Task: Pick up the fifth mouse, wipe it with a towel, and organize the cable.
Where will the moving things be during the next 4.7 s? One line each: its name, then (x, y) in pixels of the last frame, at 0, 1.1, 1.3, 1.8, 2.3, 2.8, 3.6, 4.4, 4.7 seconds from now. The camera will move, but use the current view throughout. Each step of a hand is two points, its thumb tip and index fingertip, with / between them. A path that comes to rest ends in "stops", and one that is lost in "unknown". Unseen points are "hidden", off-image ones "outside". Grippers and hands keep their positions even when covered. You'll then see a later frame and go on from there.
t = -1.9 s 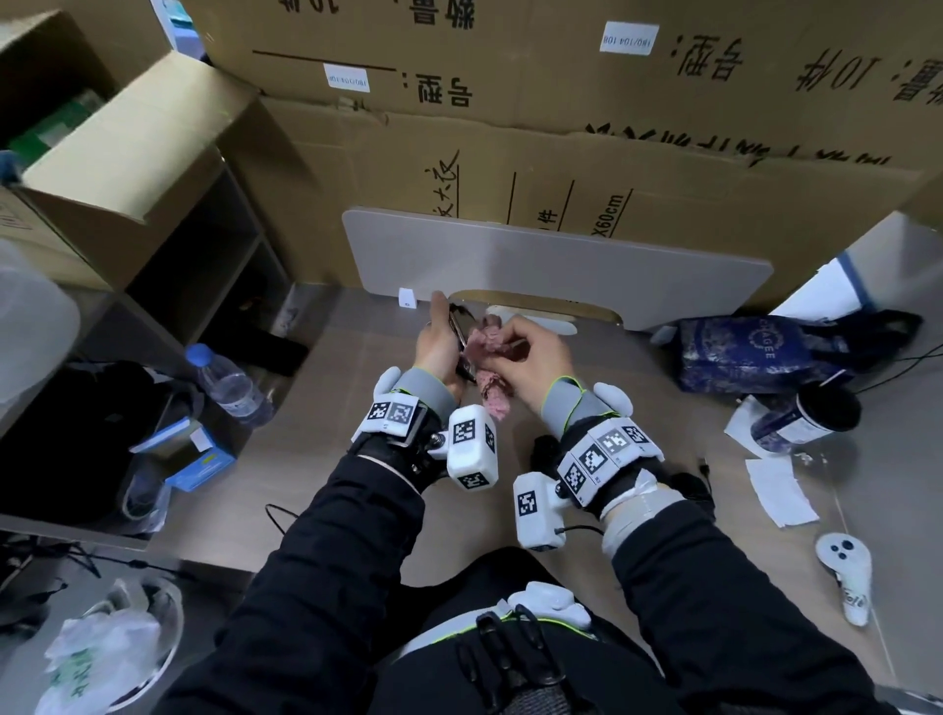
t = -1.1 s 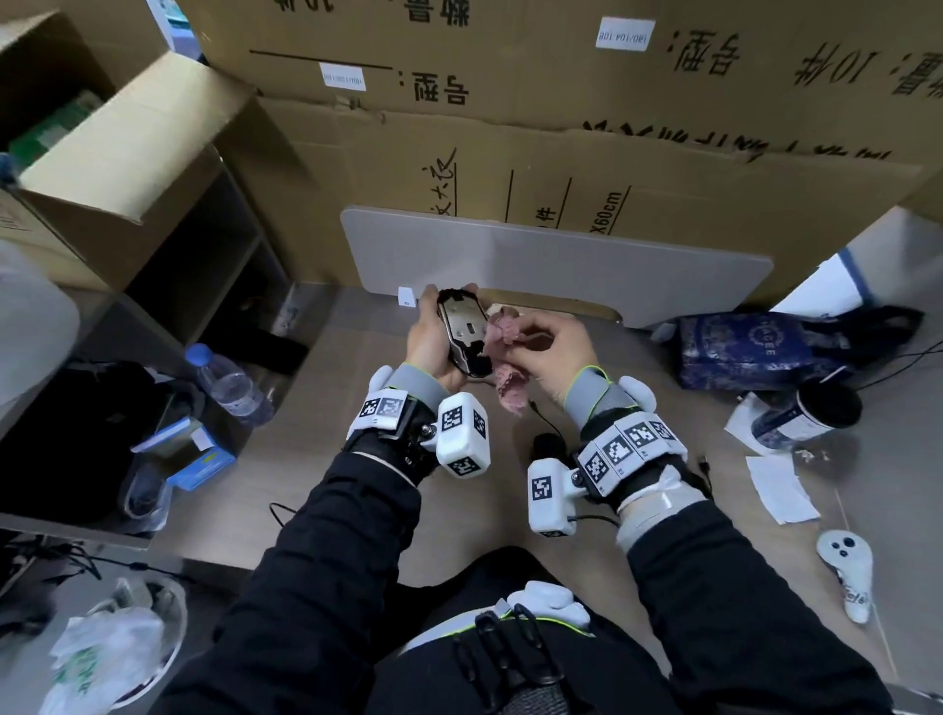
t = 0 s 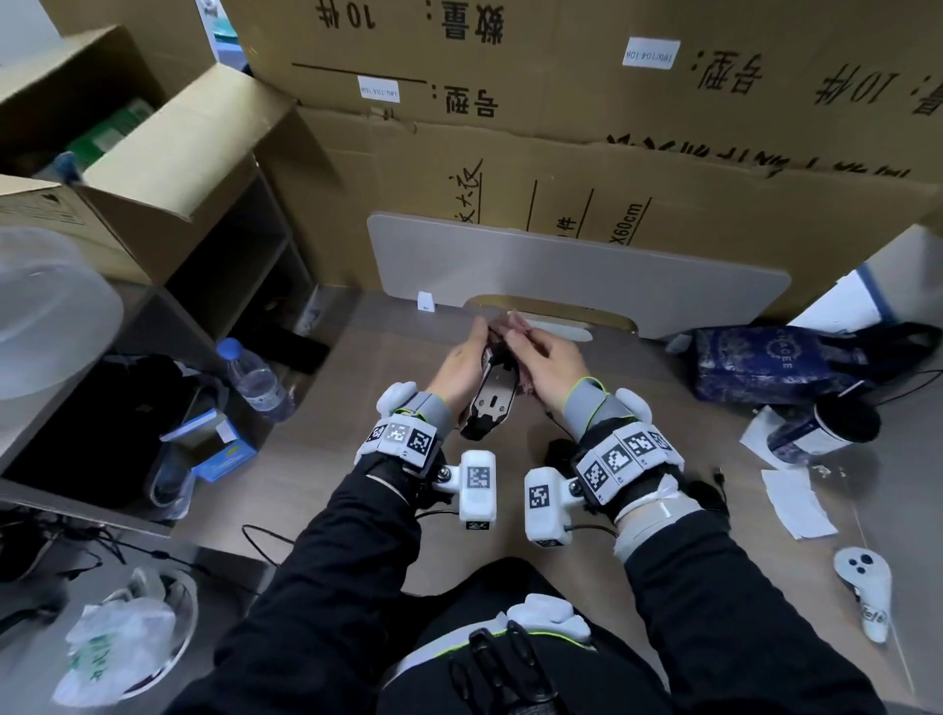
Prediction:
black wired mouse with silver underside: (492, 392) (463, 375) (456, 374) (478, 375) (507, 394) (507, 369) (465, 348) (502, 364) (513, 388)
small pink towel: (514, 327) (482, 341) (475, 351) (533, 334) (517, 349) (523, 338) (480, 308) (568, 320) (553, 331)
left hand: (488, 311)/(514, 348) (470, 314)/(486, 347) (459, 301)/(478, 317) (508, 339)/(497, 341) (504, 348)/(509, 353) (480, 332)/(511, 331) (444, 310)/(481, 313) (496, 326)/(517, 338) (509, 348)/(527, 365)
right hand: (508, 336)/(503, 327) (473, 330)/(465, 328) (467, 335)/(472, 332) (542, 312)/(540, 309) (518, 360)/(515, 344) (524, 352)/(519, 336) (481, 315)/(479, 308) (578, 292)/(573, 299) (564, 313)/(563, 317)

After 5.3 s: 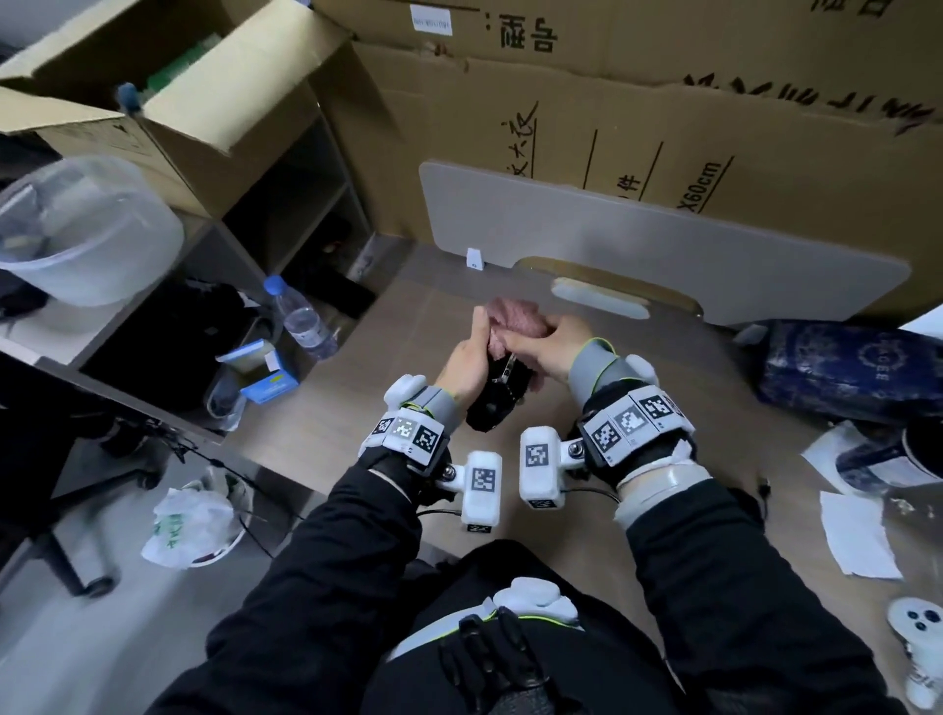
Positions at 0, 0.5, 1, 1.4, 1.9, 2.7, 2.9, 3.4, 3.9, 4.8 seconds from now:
black wired mouse with silver underside: (500, 392) (495, 355) (496, 348) (501, 356) (503, 373) (493, 375) (491, 362) (501, 352) (498, 359) (474, 370)
small pink towel: (514, 320) (530, 282) (551, 277) (520, 283) (551, 297) (556, 318) (556, 312) (553, 289) (544, 303) (570, 315)
left hand: (481, 305)/(521, 357) (497, 278)/(515, 317) (516, 281)/(535, 321) (519, 292)/(530, 309) (543, 325)/(522, 294) (531, 312)/(535, 327) (513, 298)/(517, 328) (515, 291)/(518, 289) (534, 305)/(526, 313) (509, 331)/(507, 336)
right hand: (491, 335)/(510, 334) (513, 291)/(547, 278) (551, 312)/(566, 253) (527, 270)/(554, 278) (544, 309)/(539, 314) (576, 266)/(542, 286) (586, 276)/(554, 286) (574, 272)/(552, 266) (527, 318)/(525, 315) (579, 305)/(590, 308)

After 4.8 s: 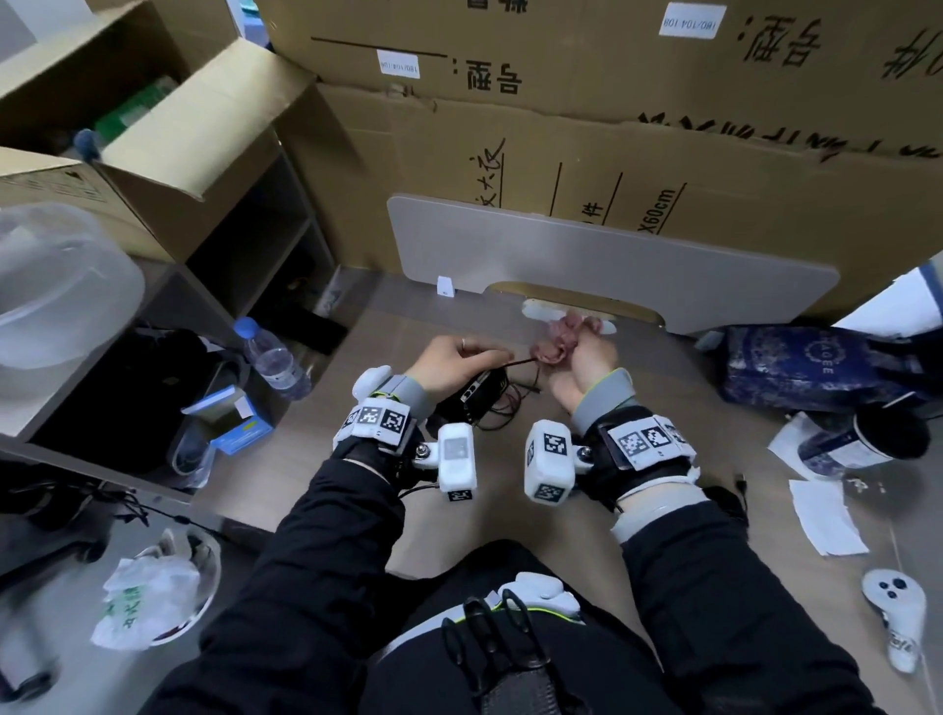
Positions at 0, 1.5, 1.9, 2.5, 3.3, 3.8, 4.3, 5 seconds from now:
black wired mouse with silver underside: (471, 398) (476, 400) (466, 431) (422, 420) (452, 419) (427, 421) (519, 443) (504, 475)
small pink towel: (561, 338) (536, 366) (514, 356) (595, 367) (524, 361) (601, 373) (533, 374) (551, 368)
left hand: (505, 357)/(500, 362) (451, 292)/(461, 309) (507, 299)/(515, 339) (490, 329)/(477, 361) (496, 307)/(522, 365) (465, 347)/(435, 362) (473, 317)/(492, 330) (520, 334)/(508, 386)
right hand: (568, 327)/(581, 329) (545, 332)/(539, 353) (521, 309)/(510, 342) (601, 329)/(598, 348) (524, 311)/(515, 340) (608, 333)/(600, 356) (546, 331)/(539, 361) (556, 321)/(552, 352)

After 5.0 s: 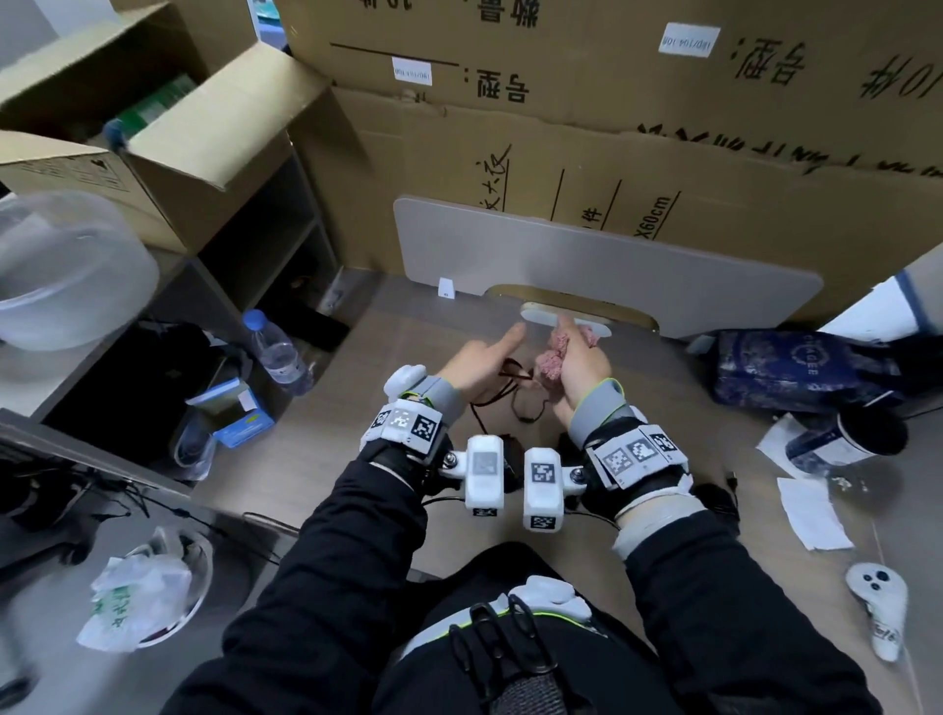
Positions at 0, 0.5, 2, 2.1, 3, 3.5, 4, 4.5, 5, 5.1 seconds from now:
black wired mouse with silver underside: (510, 460) hidden hidden hidden (474, 443) (486, 415) (497, 388) (485, 408) hidden hidden
small pink towel: (556, 358) (611, 369) hidden (592, 370) (551, 352) (588, 366) (527, 369) (553, 343) (516, 380) (522, 385)
left hand: (526, 326)/(514, 375) (503, 346)/(467, 382) (455, 313)/(465, 329) (459, 306)/(480, 300) (529, 360)/(506, 382) (461, 334)/(474, 347) (485, 295)/(501, 329) (498, 329)/(498, 334) (526, 340)/(516, 336) (532, 342)/(519, 336)
right hand: (560, 314)/(557, 343) (652, 323)/(602, 342) unknown

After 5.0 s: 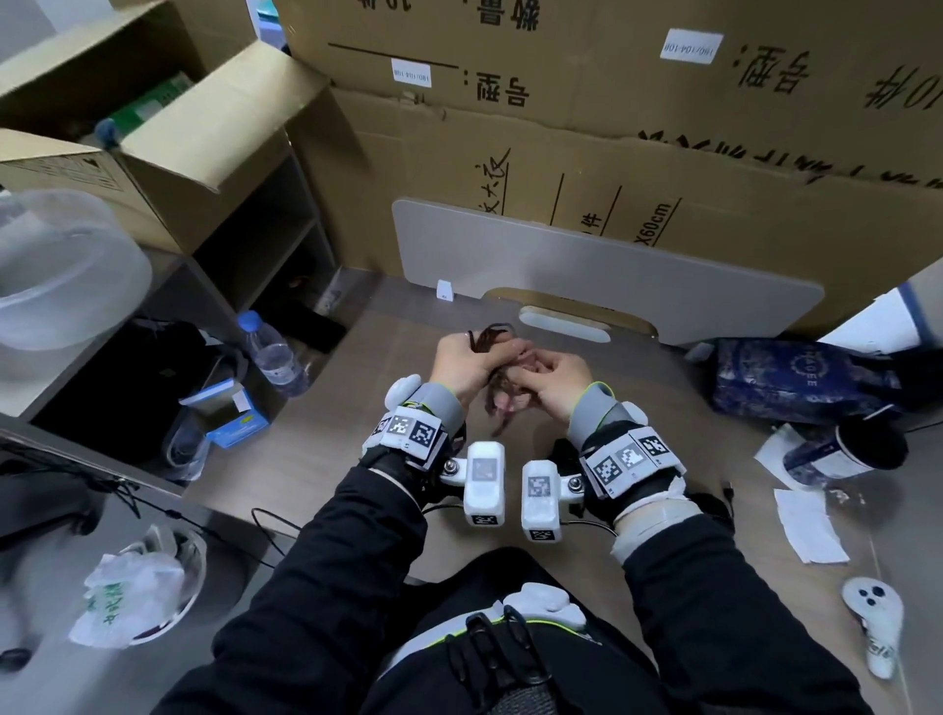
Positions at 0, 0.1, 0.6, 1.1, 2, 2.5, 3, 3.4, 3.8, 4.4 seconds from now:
black wired mouse with silver underside: hidden hidden hidden hidden (497, 405) (502, 422) (517, 440) (463, 420) (556, 442) (616, 462)
small pink towel: (510, 389) (516, 393) (510, 395) (533, 395) (557, 381) (577, 359) (589, 351) (640, 348) (650, 375) (766, 410)
left hand: (521, 349)/(511, 344) (527, 351)/(514, 344) (512, 358)/(503, 353) (533, 356)/(521, 351) (544, 332)/(546, 350) (555, 337)/(537, 366) (559, 372)/(558, 385) (538, 365)/(525, 380) (603, 402)/(593, 401) (661, 428)/(629, 435)
right hand: (507, 372)/(509, 365) (513, 368)/(513, 369) (508, 384)/(498, 381) (534, 354)/(516, 375) (558, 348)/(540, 368) (577, 321)/(558, 339) (589, 330)/(576, 342) (641, 354)/(635, 352) (639, 345)/(607, 364) (681, 413)/(692, 397)

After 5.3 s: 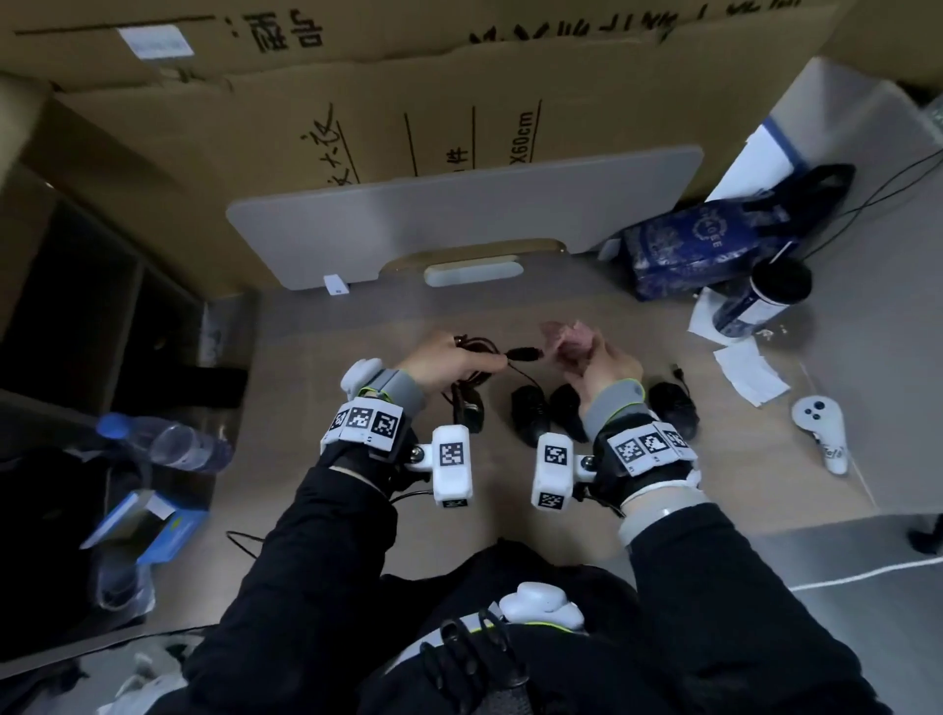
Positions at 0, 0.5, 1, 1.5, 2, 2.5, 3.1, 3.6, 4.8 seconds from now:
black wired mouse with silver underside: (467, 407) (414, 370) (446, 373) (437, 359) (454, 348) (441, 318) (421, 308) (412, 329) (435, 345)
small pink towel: (569, 343) (403, 414) stops
left hand: (503, 359)/(484, 367) (415, 266)/(426, 280) (415, 264)/(428, 272) (408, 282)/(398, 328) (450, 298)/(443, 304) (454, 317)/(445, 304) (448, 313)/(423, 287) (425, 318)/(413, 299) (452, 329)/(434, 321)
right hand: (584, 334)/(573, 336) (433, 389)/(430, 335) (430, 336)/(432, 353) (463, 307)/(454, 322) (481, 308)/(476, 318) (499, 291)/(477, 298) (446, 333)/(441, 343) (438, 349)/(438, 369) (436, 381)/(440, 386)

